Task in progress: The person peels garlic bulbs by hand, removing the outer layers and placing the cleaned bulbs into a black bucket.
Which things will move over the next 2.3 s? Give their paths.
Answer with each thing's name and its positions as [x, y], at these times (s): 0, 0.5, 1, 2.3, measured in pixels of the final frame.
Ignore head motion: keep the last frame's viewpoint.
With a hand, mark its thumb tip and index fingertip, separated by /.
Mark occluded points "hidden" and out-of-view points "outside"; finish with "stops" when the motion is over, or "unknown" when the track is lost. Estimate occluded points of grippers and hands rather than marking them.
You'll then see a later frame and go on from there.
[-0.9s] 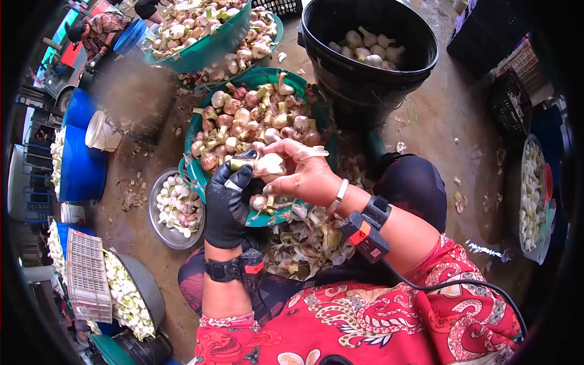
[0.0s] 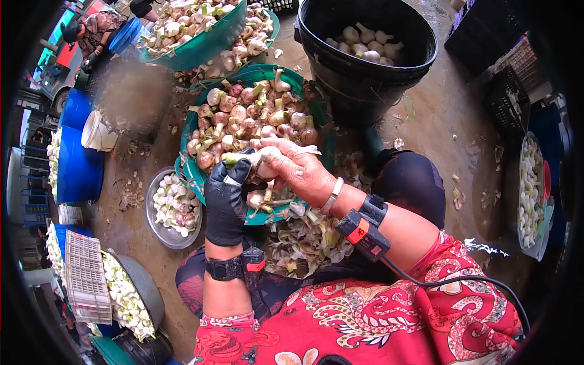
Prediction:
garlic bulb with green stem: [266, 162] [270, 169] [278, 173] hidden
left hand: [244, 165]/[250, 156] [252, 176]/[256, 166] [256, 179]/[258, 157] [271, 192]/[259, 177]
right hand: [269, 153]/[259, 146] [274, 151]/[268, 170] [280, 151]/[266, 160] [321, 154]/[315, 145]

